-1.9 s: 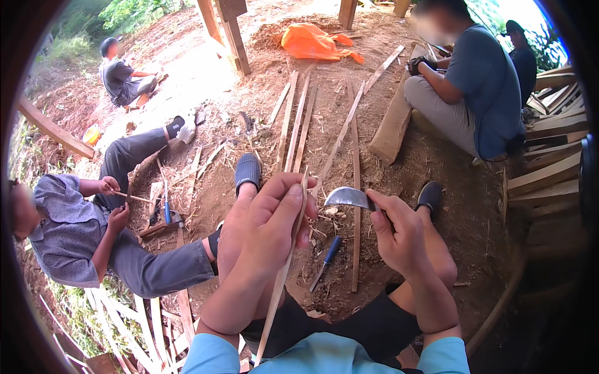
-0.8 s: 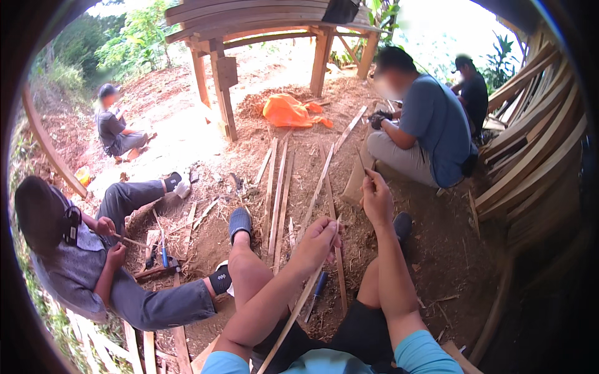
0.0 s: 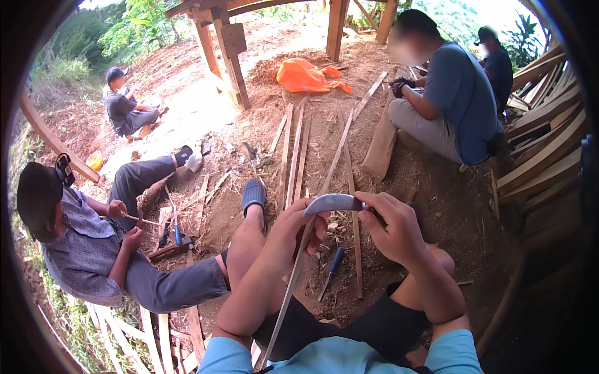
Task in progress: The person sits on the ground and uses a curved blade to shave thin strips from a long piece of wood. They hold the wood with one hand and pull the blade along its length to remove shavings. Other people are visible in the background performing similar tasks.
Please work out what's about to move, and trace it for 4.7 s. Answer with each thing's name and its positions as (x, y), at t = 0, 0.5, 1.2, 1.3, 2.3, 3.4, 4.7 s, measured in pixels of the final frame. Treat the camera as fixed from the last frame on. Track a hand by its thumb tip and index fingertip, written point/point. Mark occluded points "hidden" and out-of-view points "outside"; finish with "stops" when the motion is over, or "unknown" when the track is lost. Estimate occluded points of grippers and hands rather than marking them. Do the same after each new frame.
curved carving knife: (348, 203) (339, 216) (453, 157) (435, 159) (366, 203) (350, 210) (357, 214)
thin pointed wood strip: (293, 279) (297, 264) (319, 271) (315, 268) (315, 256) (311, 261) (327, 252)
left hand: (310, 208)/(324, 213) (295, 212)/(310, 220) (322, 231)/(334, 233) (317, 225)/(329, 226) (299, 213)/(316, 228) (305, 218)/(320, 230) (319, 213)/(326, 218)
right hand: (363, 214)/(360, 196) (360, 227)/(354, 209) (449, 170)/(443, 158) (434, 180)/(428, 166) (385, 214)/(378, 193) (375, 219)/(369, 198) (381, 225)/(374, 202)

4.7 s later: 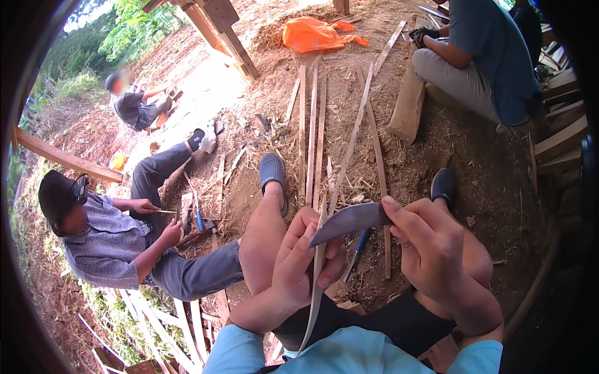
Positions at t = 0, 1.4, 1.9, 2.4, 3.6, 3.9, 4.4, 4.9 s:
curved carving knife: (367, 215) (377, 211) (371, 222) (358, 218) (361, 231) (361, 230) (361, 229) (365, 224)
thin pointed wood strip: (317, 276) (310, 295) (301, 285) (305, 275) (306, 280) (309, 279) stops
left hand: (307, 224)/(319, 228) (327, 234)/(329, 235) (301, 225)/(319, 217) (303, 223)/(309, 216) (311, 236)/(306, 221) (315, 235)/(309, 218) (316, 242)/(310, 214) (325, 244)/(321, 216)
right hand: (400, 227)/(388, 200) (406, 223)/(400, 198) (398, 232)/(390, 209) (389, 228)/(380, 204) (385, 243)/(378, 217) (387, 241)/(380, 217) stops

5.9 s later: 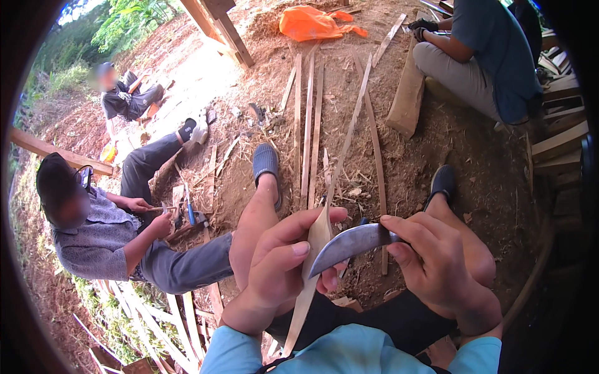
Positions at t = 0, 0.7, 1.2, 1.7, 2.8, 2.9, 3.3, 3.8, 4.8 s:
curved carving knife: (367, 237) (362, 236) (370, 225) (378, 221) (368, 228) (375, 228) (373, 226) (364, 225) (378, 206)
thin pointed wood strip: (309, 280) (306, 284) (319, 300) (307, 329) (316, 289) (322, 293) (306, 329) (301, 316) (294, 337)
left hand: (299, 248)/(338, 213) (303, 237)/(326, 227) (326, 253)/(344, 236) (335, 257)/(351, 238) (321, 240)/(339, 229) (325, 246)/(343, 234) (330, 252)/(344, 234) (324, 239)/(330, 231) (327, 250)/(334, 243)
right hand: (392, 246)/(390, 220) (390, 247)/(380, 219) (408, 235)/(390, 212) (409, 226)/(394, 205) (402, 239)/(388, 212) (406, 235)/(391, 210) (408, 234)/(390, 208) (402, 240)/(380, 212) (406, 220)/(391, 189)

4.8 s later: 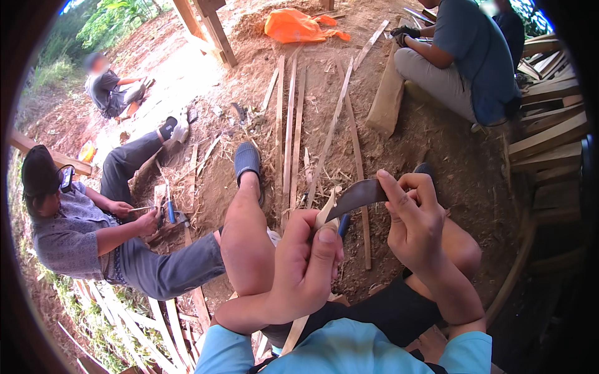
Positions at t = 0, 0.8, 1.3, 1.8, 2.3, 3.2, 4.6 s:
curved carving knife: (368, 192) (441, 135) (352, 189) (388, 164) (357, 199) (349, 203) (331, 201)
thin pointed wood strip: (299, 323) (317, 261) (320, 268) (321, 276) (307, 263) (315, 283) (283, 291)
left hand: (327, 230)/(331, 225) (334, 215)/(340, 199) (340, 213)/(322, 183) (360, 221)/(355, 198) (319, 216)/(335, 211) (308, 223)/(328, 223) (299, 208)/(314, 211)
right hand: (395, 205)/(381, 174) (441, 157)/(437, 128) (393, 204)/(374, 171) (408, 183)/(401, 155) (386, 210)/(373, 183) (385, 209)/(362, 180) (363, 208)/(344, 181)

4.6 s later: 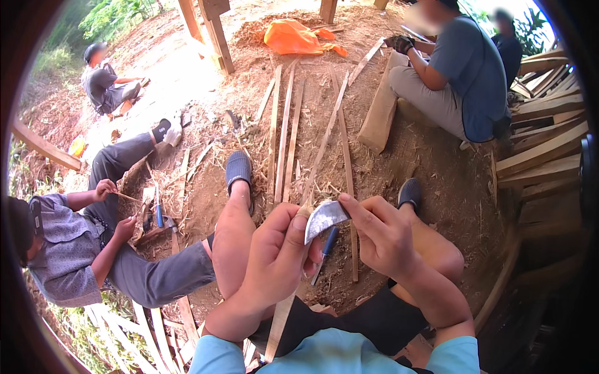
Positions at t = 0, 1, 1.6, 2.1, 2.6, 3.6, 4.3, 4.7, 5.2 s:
curved carving knife: (332, 213) (330, 222) (353, 231) (353, 227) (363, 196) (355, 206) (333, 207) (332, 211) (346, 219)
thin pointed wood strip: (287, 299) (295, 273) (332, 288) (327, 308) (337, 299) (326, 292) (313, 283) (315, 273) (332, 277)
left hand: (306, 219)/(319, 223) (291, 214)/(309, 214) (327, 232)/(338, 227) (328, 237)/(332, 227) (341, 230)/(346, 222) (345, 226)/(347, 221) (326, 217)/(332, 213) (324, 215)/(325, 196) (347, 219)/(349, 214)
right hand: (362, 221)/(346, 195) (363, 230)/(341, 209) (381, 231)/(364, 213) (378, 229)/(363, 210) (389, 207)/(374, 184) (389, 209)/(370, 187) (366, 227)/(348, 200) (365, 229)/(348, 202) (374, 233)/(362, 209)

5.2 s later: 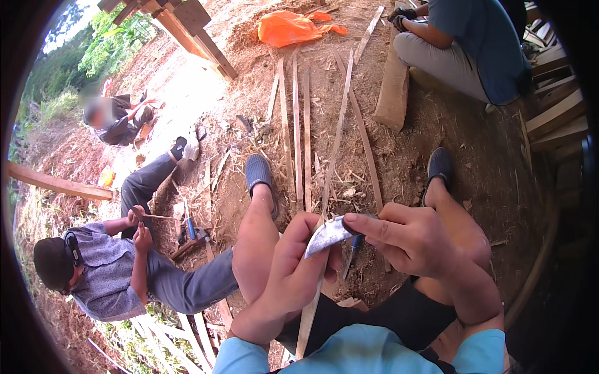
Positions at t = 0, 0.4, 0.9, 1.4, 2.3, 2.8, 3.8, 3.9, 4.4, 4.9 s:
curved carving knife: (337, 229) (351, 228) (422, 145) (351, 224) (361, 218) (373, 211) (358, 205) (357, 214) (349, 218) (346, 214)
thin pointed wood strip: (313, 297) (330, 327) (326, 301) (315, 293) (322, 301) (335, 289) (320, 306) (320, 310) (316, 298) (323, 297)
left hand: (327, 235)/(334, 227) (347, 244)/(347, 254) (350, 228)/(355, 227) (312, 220)/(327, 217) (325, 226)/(329, 261) (322, 208)/(348, 243) (317, 236)/(332, 248) (315, 239)/(334, 253) (315, 242)/(337, 232) (320, 236)/(345, 228)
right hand: (374, 240)/(352, 218) (390, 229)/(367, 208) (428, 176)/(429, 142) (379, 232)/(364, 206) (389, 224)/(376, 196) (401, 219)/(393, 190) (382, 213)/(371, 185) (379, 220)/(365, 191) (371, 226)/(352, 197) (384, 215)/(356, 197)

